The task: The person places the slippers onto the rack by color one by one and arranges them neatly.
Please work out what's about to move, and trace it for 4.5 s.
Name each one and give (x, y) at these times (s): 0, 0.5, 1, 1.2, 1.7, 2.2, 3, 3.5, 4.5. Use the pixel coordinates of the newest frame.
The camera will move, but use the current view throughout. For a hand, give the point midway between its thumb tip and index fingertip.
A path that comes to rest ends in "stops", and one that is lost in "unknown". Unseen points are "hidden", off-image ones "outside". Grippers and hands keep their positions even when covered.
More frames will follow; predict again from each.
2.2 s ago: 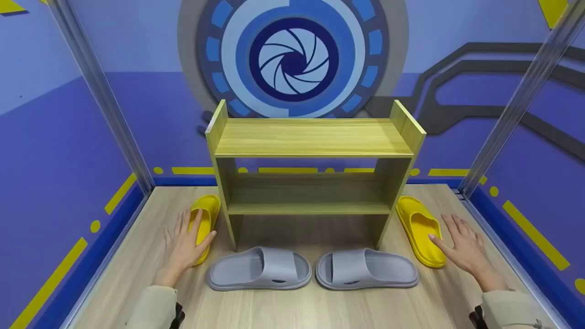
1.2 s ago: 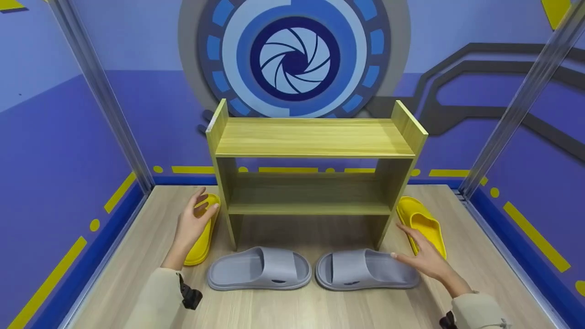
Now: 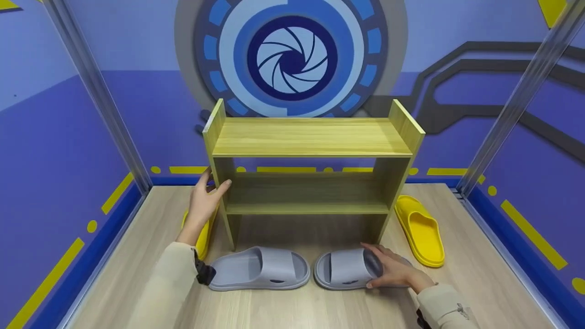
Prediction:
gray slipper: (364, 270) (364, 270) (364, 269) (367, 268) (371, 260) (374, 255) (377, 240) (377, 236) (381, 205)
right hand: (367, 267) (368, 268) (368, 267) (370, 265) (376, 256) (377, 251) (382, 237) (381, 232) (388, 203)

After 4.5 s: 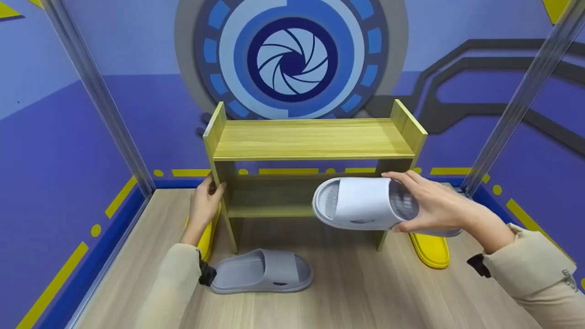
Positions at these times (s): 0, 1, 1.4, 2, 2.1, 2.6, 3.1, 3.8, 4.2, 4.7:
gray slipper: (384, 207) (374, 161) (369, 155) (363, 147) (364, 147) (359, 146) (349, 140) (345, 131) stops
right hand: (391, 205) (380, 156) (375, 148) (368, 138) (370, 138) (366, 137) (350, 129) (347, 120) (347, 119) (356, 110)

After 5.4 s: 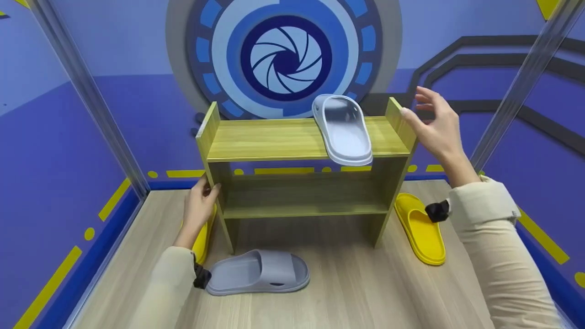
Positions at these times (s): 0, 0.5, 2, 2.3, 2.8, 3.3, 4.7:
left hand: (223, 184) (223, 184) (224, 206) (231, 223) (252, 261) (255, 269) (257, 271)
right hand: (411, 105) (411, 146) (393, 187) stops

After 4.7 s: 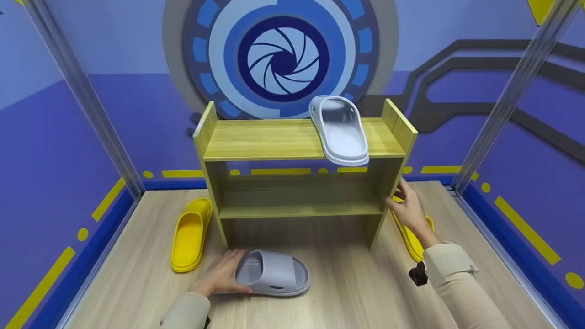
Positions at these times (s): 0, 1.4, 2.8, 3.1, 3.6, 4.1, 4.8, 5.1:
gray slipper: (257, 274) (268, 250) (270, 210) (265, 198) (257, 175) (255, 160) (263, 148) (261, 146)
left hand: (253, 272) (264, 249) (261, 207) (256, 196) (247, 173) (246, 160) (255, 149) (254, 147)

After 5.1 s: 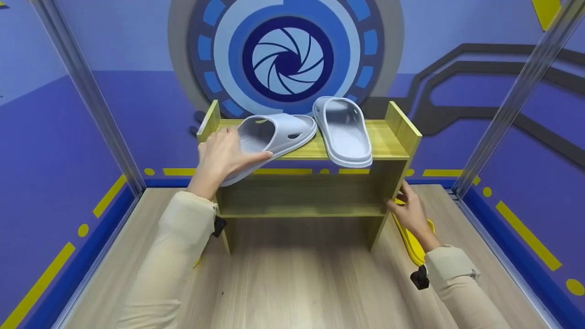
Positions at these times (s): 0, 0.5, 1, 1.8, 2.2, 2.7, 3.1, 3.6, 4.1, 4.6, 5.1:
gray slipper: (265, 146) (263, 147) (258, 147) (273, 143) (282, 137) (286, 134) stops
left hand: (257, 147) (238, 160) (224, 170) (260, 165) (278, 160) (287, 156) (289, 155) (276, 153) (240, 157) (196, 170) (191, 193)

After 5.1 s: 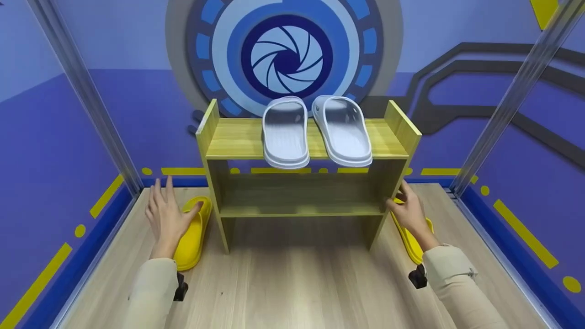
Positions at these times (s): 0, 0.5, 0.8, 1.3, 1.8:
left hand: (190, 193) (190, 219) (194, 230) (195, 243) (192, 244)

